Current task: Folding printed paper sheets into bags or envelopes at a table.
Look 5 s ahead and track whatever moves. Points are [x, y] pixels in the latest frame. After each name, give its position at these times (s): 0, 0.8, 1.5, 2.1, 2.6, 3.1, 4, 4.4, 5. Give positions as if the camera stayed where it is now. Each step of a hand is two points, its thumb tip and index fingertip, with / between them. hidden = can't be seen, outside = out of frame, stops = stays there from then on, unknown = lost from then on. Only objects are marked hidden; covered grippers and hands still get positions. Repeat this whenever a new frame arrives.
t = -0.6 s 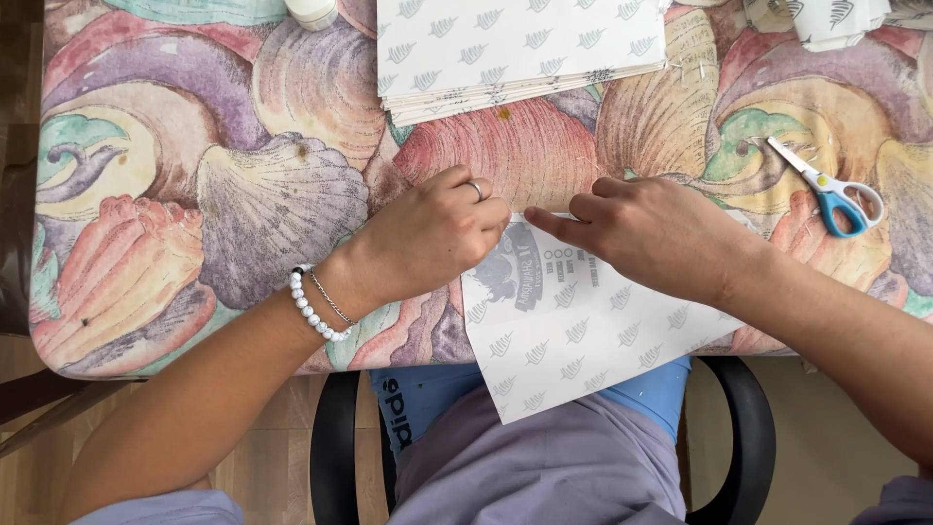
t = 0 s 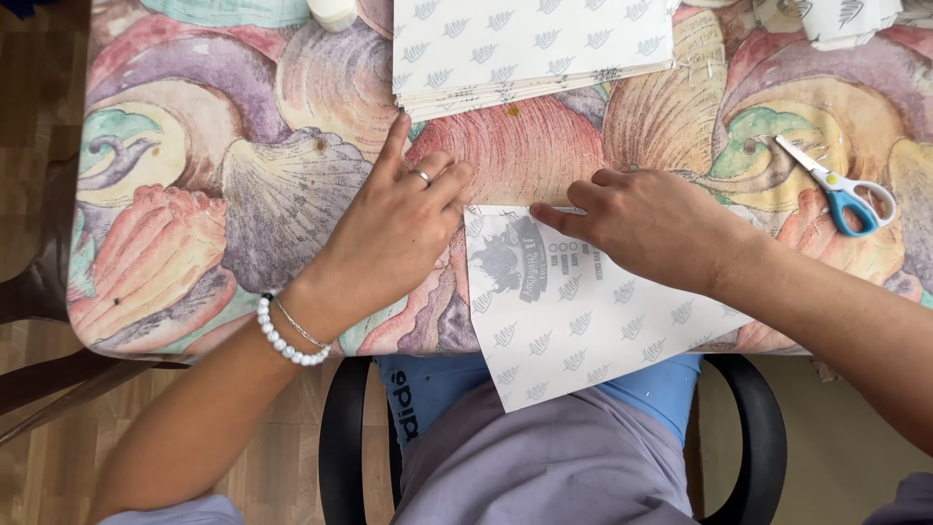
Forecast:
printed white paper cone bag: [590, 292] [611, 293] [605, 293] stops
left hand: [452, 216]/[449, 219] [522, 255]/[550, 205] [527, 256]/[561, 201] [524, 257]/[561, 202] [525, 258]/[564, 206] [516, 246]/[574, 203] [572, 242]/[623, 200] [567, 242]/[620, 205] [575, 242]/[629, 207]
right hand: [606, 211]/[533, 206] [710, 200]/[670, 202] [742, 202]/[674, 205] [749, 216]/[657, 204] [745, 217]/[622, 203] [719, 216]/[612, 195] [730, 221]/[638, 195] [785, 220]/[709, 210] [813, 232]/[731, 214]

